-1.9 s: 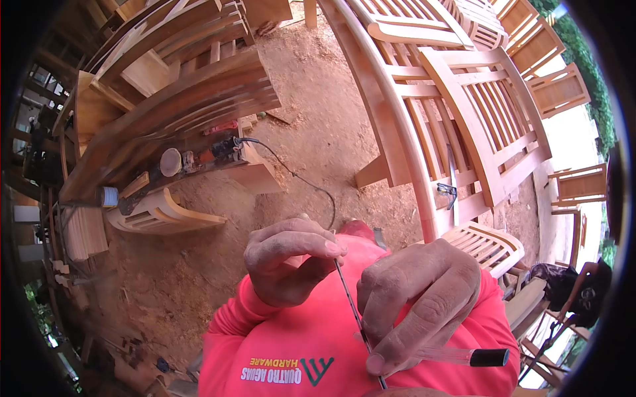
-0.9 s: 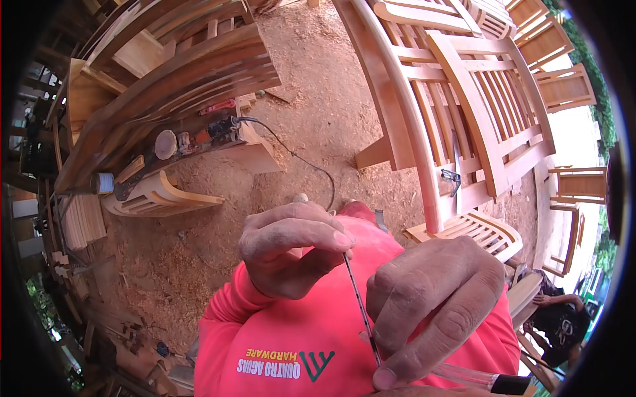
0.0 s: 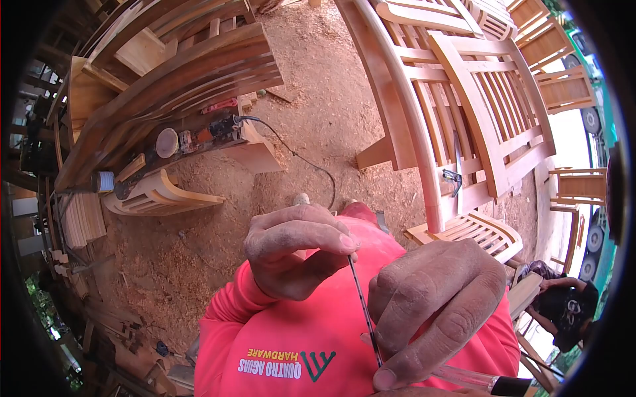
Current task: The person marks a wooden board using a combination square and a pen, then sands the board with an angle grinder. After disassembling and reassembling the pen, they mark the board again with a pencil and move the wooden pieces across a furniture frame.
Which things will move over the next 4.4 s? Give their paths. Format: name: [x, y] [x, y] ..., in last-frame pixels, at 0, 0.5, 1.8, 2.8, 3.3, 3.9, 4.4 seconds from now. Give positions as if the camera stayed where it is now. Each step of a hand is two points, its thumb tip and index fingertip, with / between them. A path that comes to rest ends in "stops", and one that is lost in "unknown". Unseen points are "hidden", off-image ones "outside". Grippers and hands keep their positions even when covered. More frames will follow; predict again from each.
clear pen barrel with black end: [465, 377] [466, 375] [426, 127] [453, 131] [466, 126] [419, 147] [381, 172]
thin pen ink refill: [365, 311] [366, 309] [395, 131] [355, 133] [354, 149] [355, 165] hidden
right hand: [408, 391]/[392, 384] [420, 371]/[387, 374] [423, 120]/[415, 121] [457, 130]/[446, 117] [470, 127]/[456, 112] [410, 153]/[401, 140] [360, 187]/[356, 172]

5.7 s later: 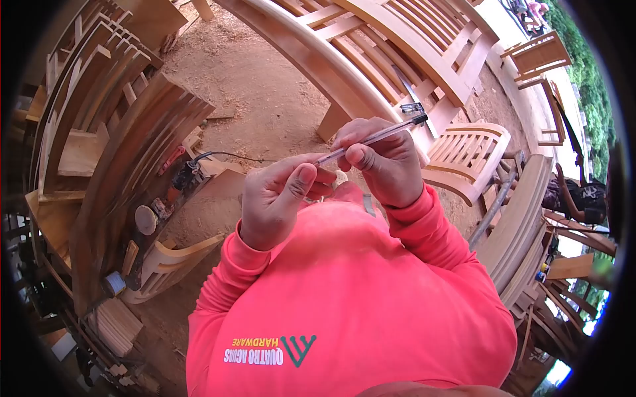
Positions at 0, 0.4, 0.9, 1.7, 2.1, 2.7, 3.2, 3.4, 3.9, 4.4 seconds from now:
clear pen barrel with black end: [370, 139] [423, 122] [502, 115] [482, 105] [482, 107] [477, 112] [424, 85] [302, 105] [201, 153] hidden
orange angle grinder with sanding disc: [167, 197] [167, 197] [167, 197] [167, 197] [167, 197] [167, 197] [167, 197] [167, 197] [179, 205] [207, 206]
left hand: [313, 169]/[325, 159] [383, 143]/[383, 146] [468, 116]/[461, 107] [424, 119]/[422, 116] [423, 118]/[421, 116] [424, 117]/[424, 115] [357, 126]/[356, 123] [212, 161]/[218, 166] [183, 196]/[188, 196] [235, 210]/[228, 197]
right hand: [351, 154]/[347, 143] [412, 138]/[404, 123] [496, 108]/[492, 108] [477, 104]/[478, 104] [475, 105]/[476, 105] [470, 111]/[468, 113] [420, 102]/[416, 99] [313, 123]/[312, 118] [212, 159]/[216, 154] [196, 173]/[199, 164]

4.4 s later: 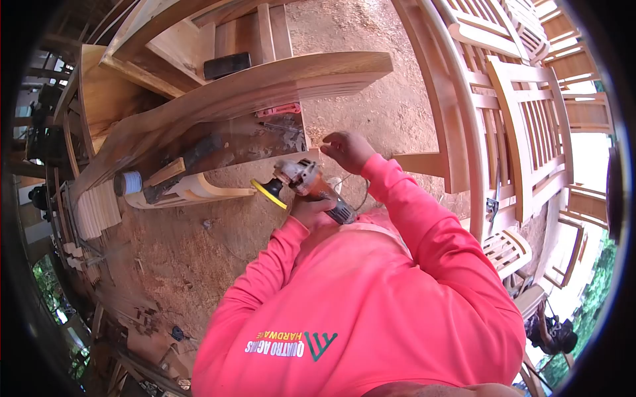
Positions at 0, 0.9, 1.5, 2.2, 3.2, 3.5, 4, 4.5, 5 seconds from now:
orange angle grinder with sanding disc: [308, 187] [510, 296] [520, 266] [524, 256] [529, 250] [531, 247] [531, 248] [525, 256] [525, 255]
left hand: [331, 206]/[328, 188] [479, 303]/[493, 287] [537, 192]/[540, 185] [534, 189]/[535, 181] stops
right hand: [323, 153]/[323, 143] [515, 291]/[514, 291] [523, 261]/[521, 259] [526, 251]/[523, 250] [532, 245]/[528, 243] [534, 242]/[530, 241] [534, 243]/[530, 242] [528, 251]/[524, 250] [528, 251]/[524, 249]

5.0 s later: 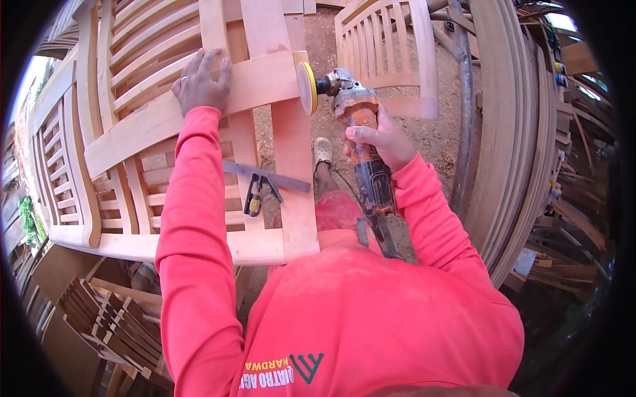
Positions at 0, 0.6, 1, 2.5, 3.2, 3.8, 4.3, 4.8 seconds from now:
orange angle grinder with sanding disc: [361, 136] [355, 107] [352, 235] [252, 348] [232, 341] [222, 328] [222, 331] [230, 341]
left hand: [225, 61]/[214, 50] [226, 61]/[216, 51] [223, 74]/[209, 62] [260, 327]/[257, 328] [217, 331]/[220, 322] [230, 320]/[228, 320] [230, 323]/[230, 323] [233, 324]/[234, 324]
right hand: [350, 132]/[357, 101] [343, 104]/[350, 80] [373, 192]/[378, 164] [275, 319]/[260, 304] [281, 319]/[269, 305] [314, 302]/[311, 288] [314, 291]/[312, 278] [338, 269]/[335, 255]

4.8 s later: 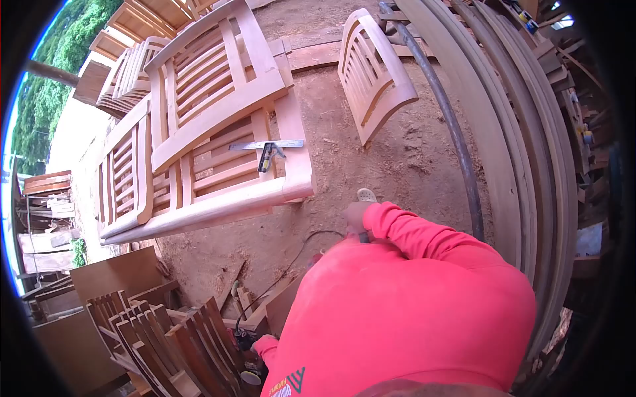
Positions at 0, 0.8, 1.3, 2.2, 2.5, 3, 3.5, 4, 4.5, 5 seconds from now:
orange angle grinder with sanding disc: [248, 349] [240, 359] stops
slatted wooden panel with wide rail: [206, 81] [206, 81] [206, 81] [200, 87] [201, 93] [201, 91] [210, 85] [213, 91] [228, 84] [228, 81]
left hand: [255, 329]/[257, 331] [203, 168]/[203, 170] [205, 130]/[205, 134] [192, 127]/[201, 136] [191, 125]/[199, 134] [196, 128]/[205, 138] [194, 130]/[210, 143] [204, 119]/[224, 138] [245, 97]/[263, 107] [167, 130]/[166, 141]
right hand: [350, 229]/[346, 219] [368, 144]/[365, 137] [289, 51]/[289, 51] [153, 110]/[160, 114] [154, 111]/[160, 112] [180, 78]/[181, 76] [242, 76]/[237, 77] [279, 65]/[257, 62] [263, 35]/[263, 30] [247, 20]/[265, 19]

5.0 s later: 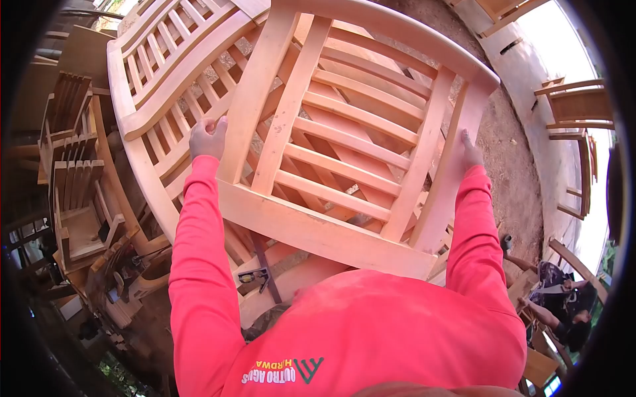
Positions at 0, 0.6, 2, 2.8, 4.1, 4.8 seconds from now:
slatted wooden panel with wide rail: [353, 137] [352, 130] [314, 141] [325, 194] [335, 160] [335, 160]
metal combination square: [261, 274] [261, 274] [261, 274] [261, 274] [262, 271] [253, 307]
left hand: [224, 118]/[212, 123] [240, 103]/[230, 119] [245, 216]/[249, 224] [303, 302]/[289, 283] [271, 280]/[254, 276] [263, 319]/[234, 312]
right hand: [464, 130]/[469, 147] [463, 123]/[465, 141] [379, 43]/[390, 27] [337, 280]/[326, 263] [406, 269]/[413, 254] [348, 323]/[338, 323]

